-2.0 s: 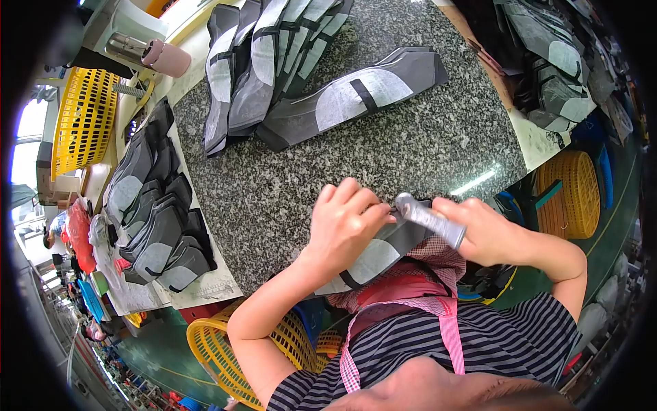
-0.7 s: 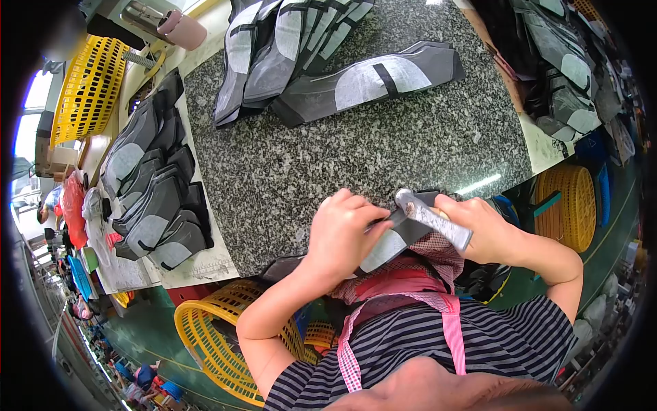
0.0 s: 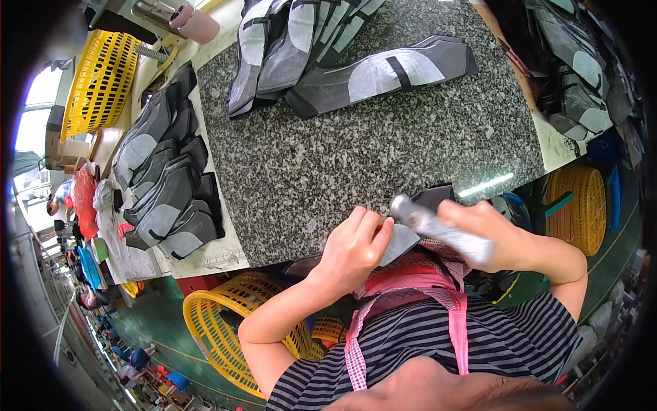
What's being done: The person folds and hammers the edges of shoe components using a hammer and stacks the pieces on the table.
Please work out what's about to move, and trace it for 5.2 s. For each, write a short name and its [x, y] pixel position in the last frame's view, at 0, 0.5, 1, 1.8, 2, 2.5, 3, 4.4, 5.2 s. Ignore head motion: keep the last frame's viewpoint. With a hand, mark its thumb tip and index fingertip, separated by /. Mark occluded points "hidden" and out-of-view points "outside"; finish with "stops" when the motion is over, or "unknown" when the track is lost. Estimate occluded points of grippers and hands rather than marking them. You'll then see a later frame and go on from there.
metal hammer with wooden handle: [436, 227] [478, 172] [486, 167] [450, 198] [469, 187] [427, 213] [421, 228] [425, 226] [414, 229]
gray and black shoe piece: [377, 254] [429, 217] [429, 217] [422, 219] [420, 220] [417, 227] [410, 223] [445, 185] [435, 187]
left hand: [378, 237]/[391, 222] [428, 186]/[431, 175] [414, 200]/[426, 184] [402, 212]/[404, 201] [400, 213]/[397, 207] [378, 235]/[387, 218] [368, 237]/[367, 230] [380, 228]/[382, 215] [371, 234]/[369, 226]
right hand: [449, 233]/[445, 217] [483, 186]/[484, 177] [492, 191]/[486, 177] [468, 204]/[461, 193] [464, 211]/[456, 196] [446, 229]/[436, 214] [425, 236]/[424, 221] [442, 233]/[440, 219] [429, 246]/[425, 224]

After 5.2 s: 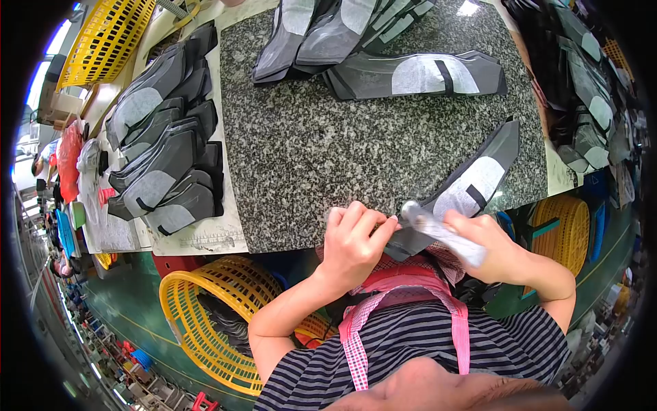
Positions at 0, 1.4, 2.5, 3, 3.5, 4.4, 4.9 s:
metal hammer with wooden handle: [439, 230] [582, 156] [482, 87] [462, 48] [509, 142] [494, 212] [516, 193]
gray and black shoe piece: [468, 192] outside outside stops
gray and black shoe piece: [434, 76] [434, 76] [395, 128] [215, 236] [410, 222] [396, 233] [398, 236]
left hand: [393, 230]/[393, 223] [295, 14]/outside [458, 143]/[456, 129] [222, 227]/[154, 209] [454, 214]/[452, 200] [453, 189]/[458, 184] [448, 197]/[456, 188]
right hand: [451, 248]/[451, 227] [587, 165]/[564, 170] [479, 99]/[488, 101] [476, 51]/[469, 39] [515, 153]/[504, 151] [503, 225]/[499, 217] [514, 209]/[508, 204]

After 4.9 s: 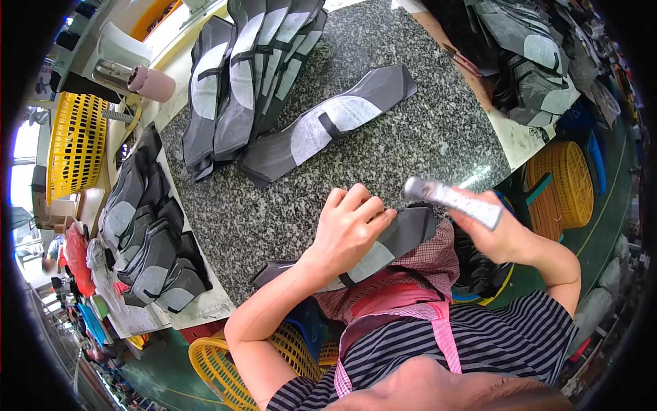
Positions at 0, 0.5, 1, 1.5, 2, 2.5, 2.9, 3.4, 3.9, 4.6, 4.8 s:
metal hammer with wooden handle: [450, 199] [429, 217] [420, 229] [413, 231] [407, 231] [445, 196] [452, 187] [428, 214] [428, 211] [390, 237] [389, 240]
gray and black shoe piece: [347, 274] [346, 270] [347, 277] [346, 282] [348, 287] [387, 246] [388, 245] [387, 245] [386, 248] [382, 251] [385, 243]
left hand: [382, 226]/[387, 215] [381, 235]/[385, 224] [376, 233]/[377, 222] [368, 249]/[369, 242] [356, 261]/[359, 251] [385, 220]/[391, 208] [378, 233]/[385, 220] [375, 237]/[380, 225] [360, 253]/[363, 240] [343, 270]/[345, 259] [345, 265]/[348, 256]
right hand: [450, 218]/[446, 213] [443, 228]/[434, 219] [430, 236]/[427, 225] [427, 242]/[422, 228] [422, 242]/[420, 228] [447, 208]/[447, 199] [452, 205]/[449, 195] [441, 227]/[439, 216] [423, 229]/[427, 220] [398, 256]/[392, 241] [403, 246]/[401, 234]

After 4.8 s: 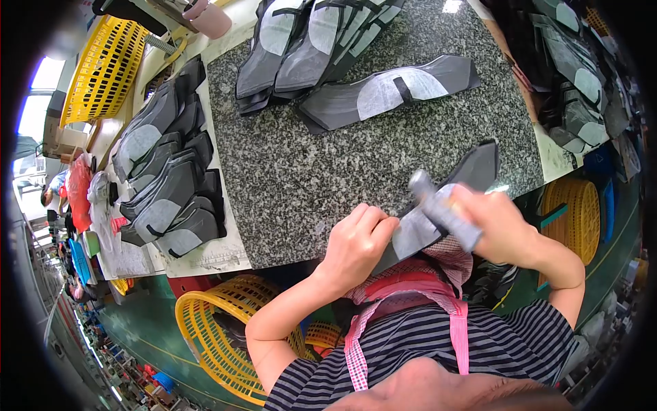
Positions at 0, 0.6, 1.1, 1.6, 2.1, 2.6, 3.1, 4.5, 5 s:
metal hammer with wooden handle: [442, 211] [468, 204] [465, 197] [434, 228] [434, 224] [424, 232] [425, 229] [537, 153] [479, 213]
gray and black shoe piece: [433, 216] [468, 186] [461, 193] [458, 190] [454, 186] [450, 188] [453, 189] [282, 13] [282, 13]
gray and black shoe piece: [398, 90] [398, 90] [398, 90] [398, 90] [398, 90] [398, 90] [398, 90] [420, 124] [387, 256]
left hand: [389, 231]/[394, 221] [413, 220]/[419, 206] [399, 228]/[406, 215] [391, 229]/[391, 217] [386, 230]/[380, 227] [383, 232]/[380, 227] [411, 256]/[412, 234] [462, 127]/[446, 96] [419, 208]/[413, 187]
right hand: [455, 219]/[455, 207] [477, 217]/[473, 200] [464, 220]/[457, 205] [447, 236]/[449, 220] [445, 244]/[446, 227] [437, 241]/[437, 225] [431, 238]/[432, 225] [542, 155]/[522, 171] [481, 225]/[482, 222]

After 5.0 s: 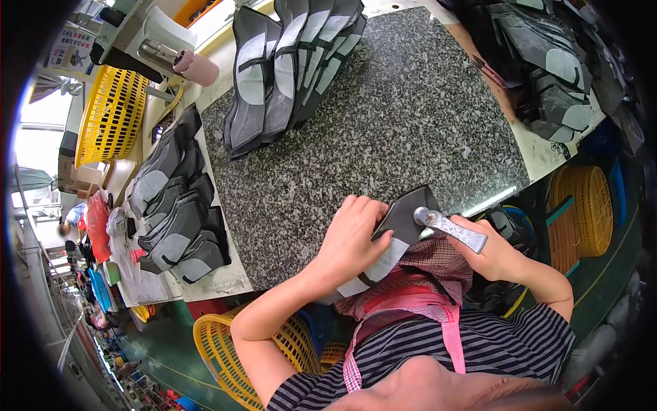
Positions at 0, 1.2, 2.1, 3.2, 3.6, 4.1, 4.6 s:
metal hammer with wooden handle: [448, 227] [424, 199] [416, 217] [441, 171] [448, 185] [449, 198] [421, 216]
gray and black shoe piece: [365, 274] [364, 275] [374, 276] [398, 245] stops
left hand: [389, 228]/[381, 209] [386, 219]/[380, 212] [380, 235]/[380, 226] [397, 215]/[395, 204] [394, 225]/[395, 209] [382, 236]/[386, 223] [374, 243]/[373, 235]
right hand: [449, 239]/[452, 235] [437, 214]/[434, 209] [434, 228]/[422, 216] [445, 188]/[450, 185] [452, 207]/[449, 195] [445, 218]/[444, 206] [428, 234]/[429, 224]

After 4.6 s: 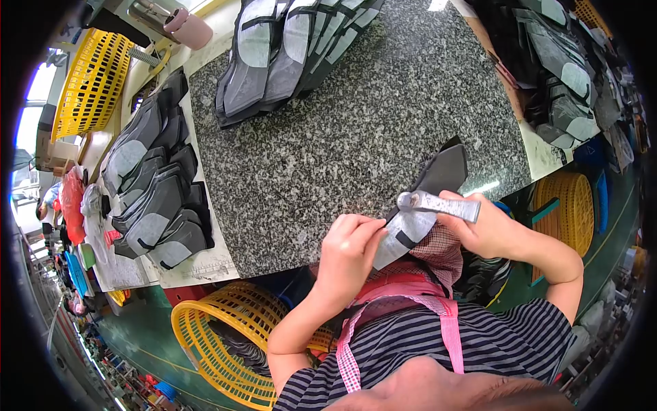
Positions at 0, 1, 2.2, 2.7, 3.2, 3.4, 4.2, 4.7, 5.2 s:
metal hammer with wooden handle: [436, 204] [441, 198] [420, 211] [411, 226] [400, 224] [401, 237] [389, 245] [572, 157] [478, 137]
gray and black shoe piece: [401, 236] [435, 198] [421, 207] [419, 207] [418, 206] [419, 208] [421, 207] [236, 20] [229, 31]
left hand: [382, 230]/[382, 221] [400, 208]/[402, 197] [370, 231]/[370, 220] [357, 239]/[363, 224] [352, 241]/[343, 231] [355, 242]/[347, 236] [382, 269]/[385, 245] [225, 110]/[208, 70] [191, 171]/[154, 151]
right hand: [443, 224]/[443, 213] [456, 203]/[451, 189] [432, 229]/[432, 214] [420, 238]/[415, 221] [414, 242]/[408, 227] [407, 249]/[405, 233] [391, 252]/[395, 238] [576, 166]/[543, 165] [477, 141]/[477, 158]

